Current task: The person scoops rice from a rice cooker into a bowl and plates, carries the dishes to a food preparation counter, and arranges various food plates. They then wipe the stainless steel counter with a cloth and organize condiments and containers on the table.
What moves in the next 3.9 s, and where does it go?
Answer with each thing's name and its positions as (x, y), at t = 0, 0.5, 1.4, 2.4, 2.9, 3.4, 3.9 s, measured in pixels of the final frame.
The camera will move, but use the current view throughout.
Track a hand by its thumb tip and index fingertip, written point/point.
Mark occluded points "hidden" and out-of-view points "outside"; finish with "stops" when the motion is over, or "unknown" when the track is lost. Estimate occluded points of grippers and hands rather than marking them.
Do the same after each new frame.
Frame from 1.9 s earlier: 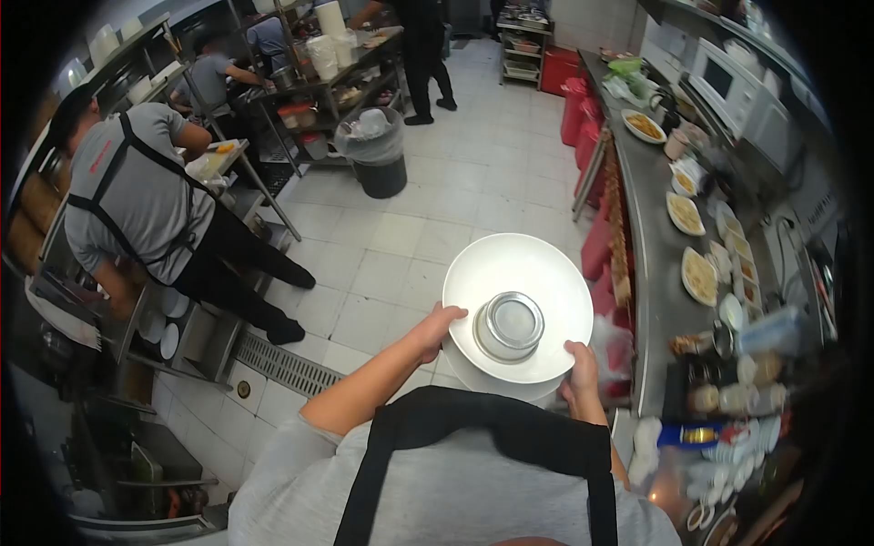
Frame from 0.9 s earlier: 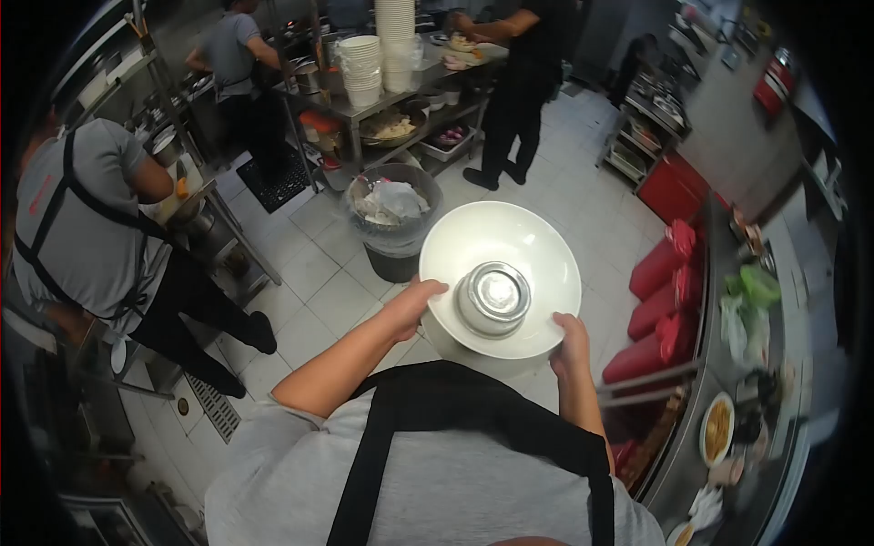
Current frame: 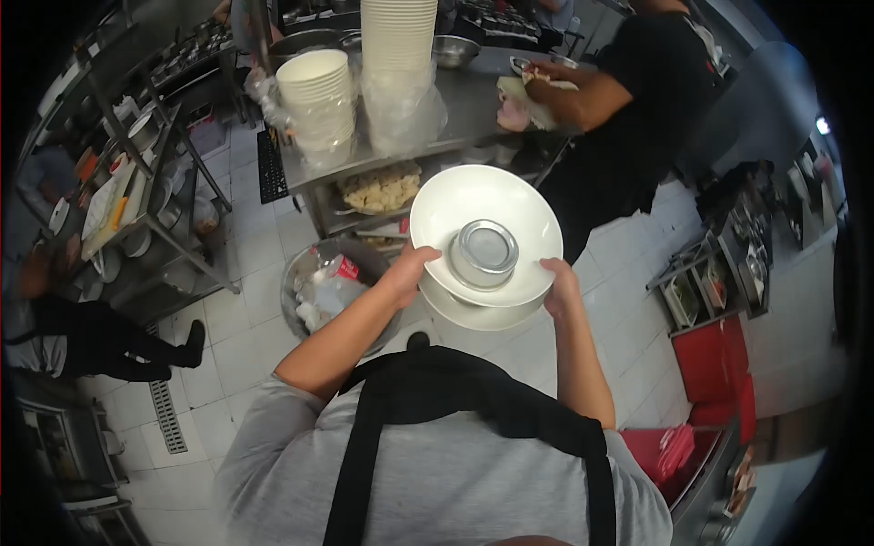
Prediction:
stack of white plates with metal bowls: (485, 242) (489, 115) (457, 85) hidden hidden hidden hidden
left hand: (437, 249)/(444, 242) (466, 130)/(460, 130) (463, 128)/(437, 120) (306, 469)/(313, 474) (248, 474)/(265, 482) (218, 511)/(230, 513) outside
right hand: (542, 261)/(536, 252) (528, 130)/(518, 131) (494, 78)/(492, 83) (176, 75)/(195, 34) (57, 214)/(54, 209) (132, 495)/(129, 506) (160, 486)/(159, 484)

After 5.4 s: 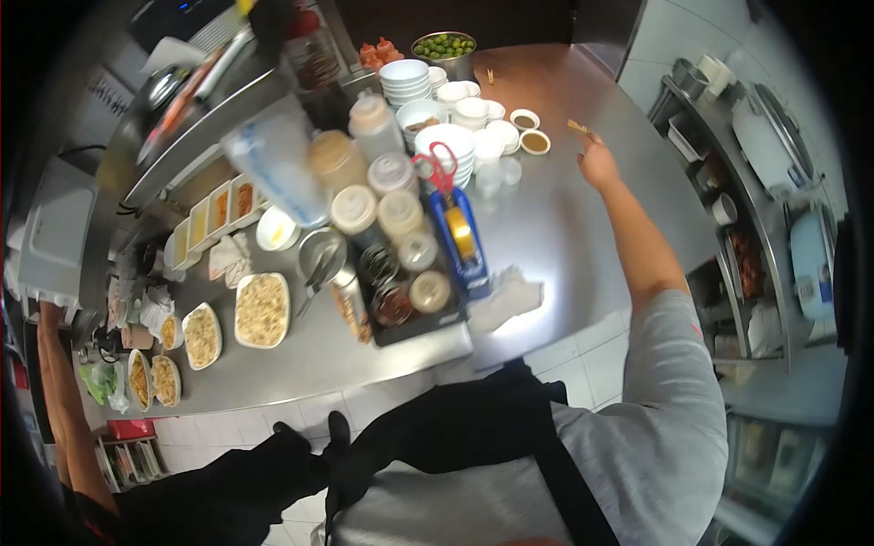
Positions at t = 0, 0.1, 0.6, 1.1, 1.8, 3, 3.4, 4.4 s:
small white bowl of orange food: (169, 332) (169, 332) (169, 332) (169, 332) (169, 332) (168, 339) (158, 362) (63, 272)
white microwave door: (47, 312) (47, 312) (47, 312) (47, 312) (47, 312) (47, 312) (52, 313) (59, 404)
wooden clothespin: (490, 75) (490, 75) (509, 59) (528, 43) hidden hidden hidden hidden
left hand: (363, 431)/(359, 430) (374, 430)/(370, 429) (439, 475)/(430, 474) (454, 479)/(445, 484) (373, 501)/(372, 493) (74, 342)/(71, 333) (85, 304)/(84, 298) (81, 441)/(69, 440)
right hand: (582, 154)/(580, 137) (577, 136)/(577, 122) (490, 74)/(494, 68) (527, 46)/(525, 29) (347, 396)/(328, 402) (166, 359)/(149, 326) (156, 383)/(135, 350) (53, 297)/(57, 274)

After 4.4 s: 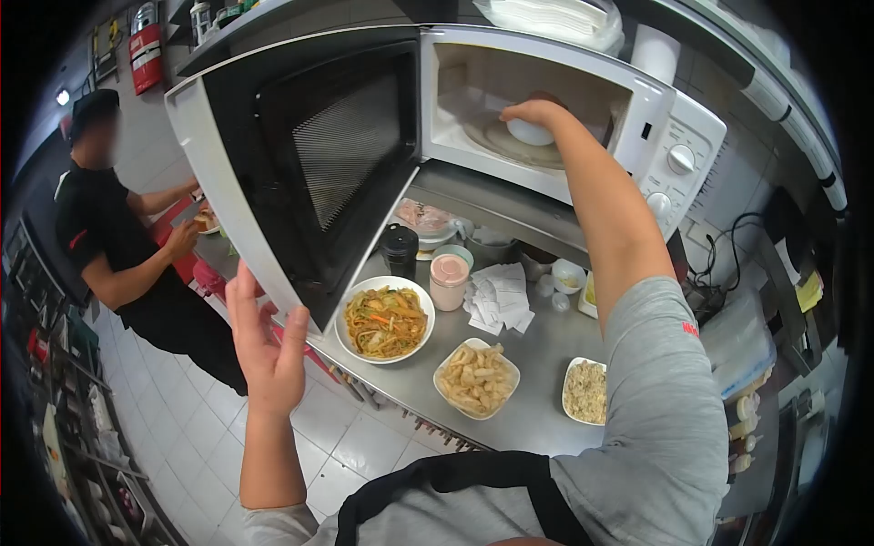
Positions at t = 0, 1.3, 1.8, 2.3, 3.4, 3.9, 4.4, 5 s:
round white plate of stir-fried noodles: (385, 321) (385, 321) (385, 321) (385, 321) (382, 322) (390, 344) (396, 346) (389, 341)
square white plate of pale fried strips: (477, 379) (477, 379) (477, 379) (488, 373) (528, 345) stops
white microwave door: (303, 171) (526, 160) stops
white wiping cloth: (631, 354) (631, 354) (657, 339) (594, 435) (472, 298) (457, 371) (449, 393) (457, 365)
left hand: (303, 310)/(251, 253) (663, 219)/(653, 199) (448, 278)/(410, 275) (457, 389)/(471, 391) (368, 355)/(359, 346) (379, 380)/(368, 367) (402, 387)/(390, 380) (356, 365)/(348, 354)
right hand: (498, 114)/(515, 113) (661, 410)/(658, 404) (675, 326)/(674, 325) (618, 408)/(615, 395) (483, 289)/(482, 277) (448, 347)/(448, 334) (438, 382)/(437, 369) (448, 353)/(439, 341)

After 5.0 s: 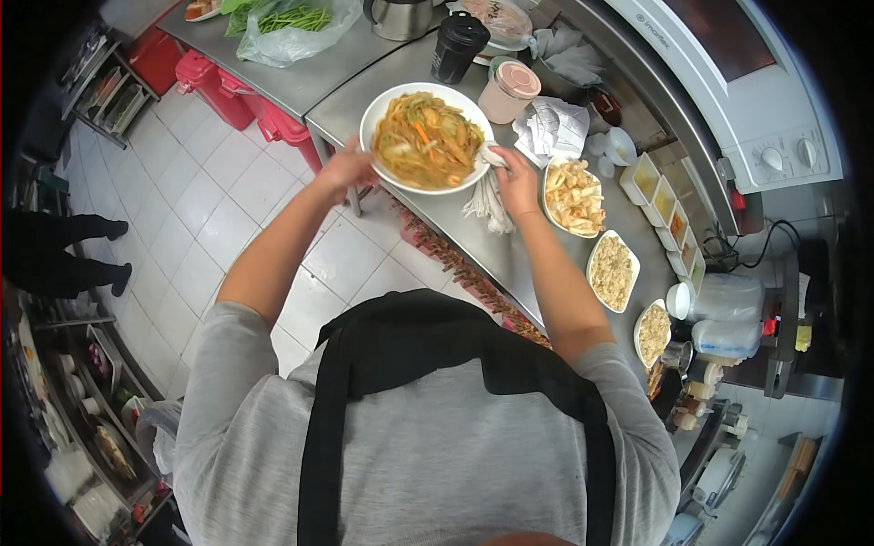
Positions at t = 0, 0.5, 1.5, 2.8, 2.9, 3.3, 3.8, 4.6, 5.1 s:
round white plate of stir-fried noodles: (426, 138) (432, 123) (435, 170) (533, 280) (538, 281) (557, 284) stops
white wiping cloth: (488, 188) (443, 199) (521, 194) (606, 330) stops
left hand: (380, 157)/(369, 144) (410, 151)/(392, 139) (395, 194)/(387, 163) (524, 330)/(518, 307) (529, 330)/(521, 306) (545, 329)/(536, 305) stops
right hand: (497, 171)/(492, 153) (452, 189)/(448, 166) (549, 189)/(552, 177) (685, 243)/(685, 235) (689, 247)/(688, 239) (695, 256)/(693, 251) (619, 280)/(616, 273) (685, 270)/(686, 268) (695, 271)/(695, 266)

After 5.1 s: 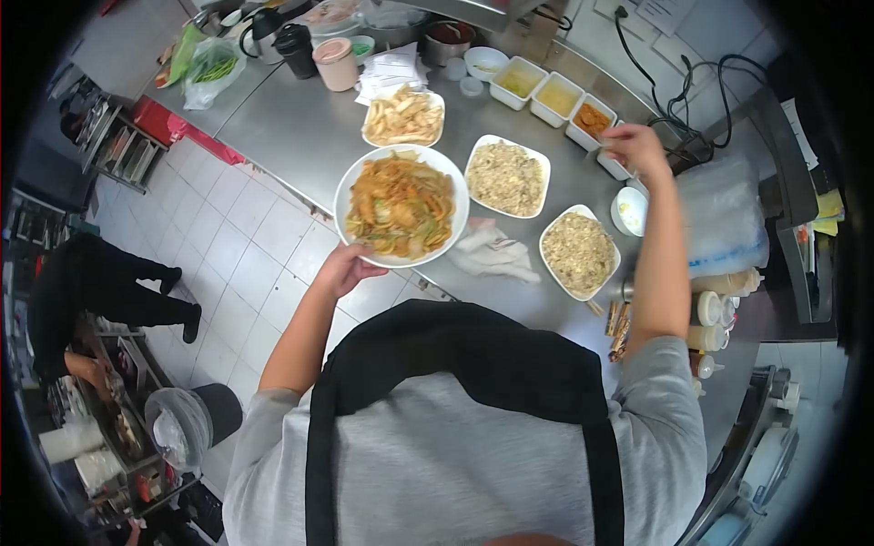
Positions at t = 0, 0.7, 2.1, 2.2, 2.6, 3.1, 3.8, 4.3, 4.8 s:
round white plate of stir-fried noodles: (402, 206) (400, 210) (627, 372) (677, 394) (724, 447) (705, 421) (719, 397) stops
wooden clothespin: (594, 307) (594, 307) (594, 307) (594, 307) (594, 307) (594, 307) (594, 307) (621, 341) (646, 377)
pinch of chopped green onions: (602, 139) (413, 211) (645, 397) (699, 422) (728, 462) (708, 429) (721, 404) stops
left hand: (368, 246)/(376, 233) (373, 251)/(388, 243) (563, 427)/(578, 376) (618, 436)/(636, 380) (651, 382)/(654, 352) (663, 361)/(661, 337) (578, 338)/(579, 338) (599, 328)/(608, 323) (658, 413)/(672, 396)
right hand: (605, 144)/(603, 139) (406, 184)/(396, 173) (682, 403)/(662, 376) (715, 432)/(704, 406) (715, 483)/(717, 464) (698, 448)/(698, 433) (696, 443)/(695, 434) (708, 458)/(706, 447) (686, 417)/(693, 404)

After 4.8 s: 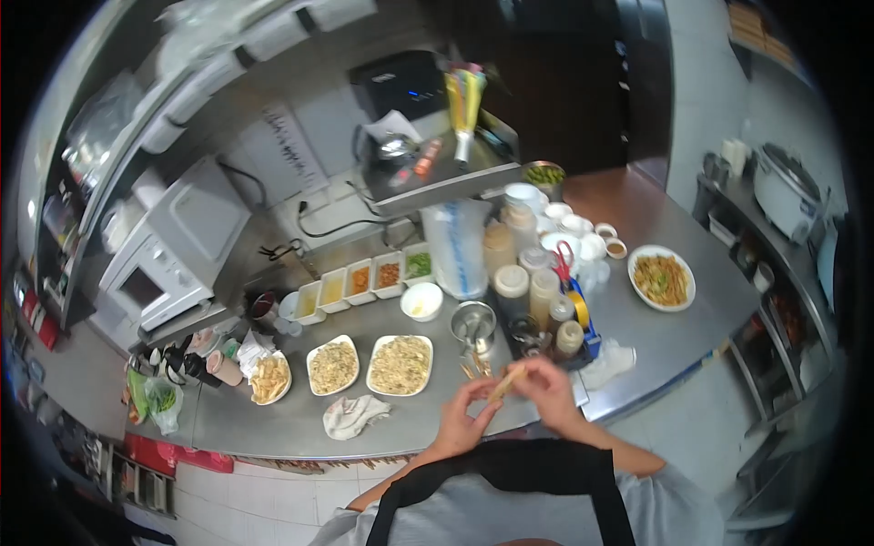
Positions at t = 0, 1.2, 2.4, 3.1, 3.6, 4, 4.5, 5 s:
round white plate of stir-fried noodles: (661, 278) (664, 273) (631, 206) stops
white wiping cloth: (355, 416) (355, 416) (355, 416) (351, 414) (337, 421) stops
wooden clothespin: (505, 384) (674, 237) (646, 184) hidden hidden hidden hidden hidden
left hand: (498, 403)/(489, 382) (508, 386)/(485, 373) (498, 386)/(472, 379) (378, 426)/(365, 413) (285, 420)/(274, 418) (281, 401)/(286, 400) (309, 383)/(311, 372) (260, 407)/(258, 407)
right hand: (522, 378)/(520, 363) (683, 299)/(676, 303) (674, 175)/(674, 176) (342, 21)/(322, 27) (315, 26)/(303, 26) (309, 40)/(299, 36) (327, 331)/(328, 316) (382, 430)/(383, 435)

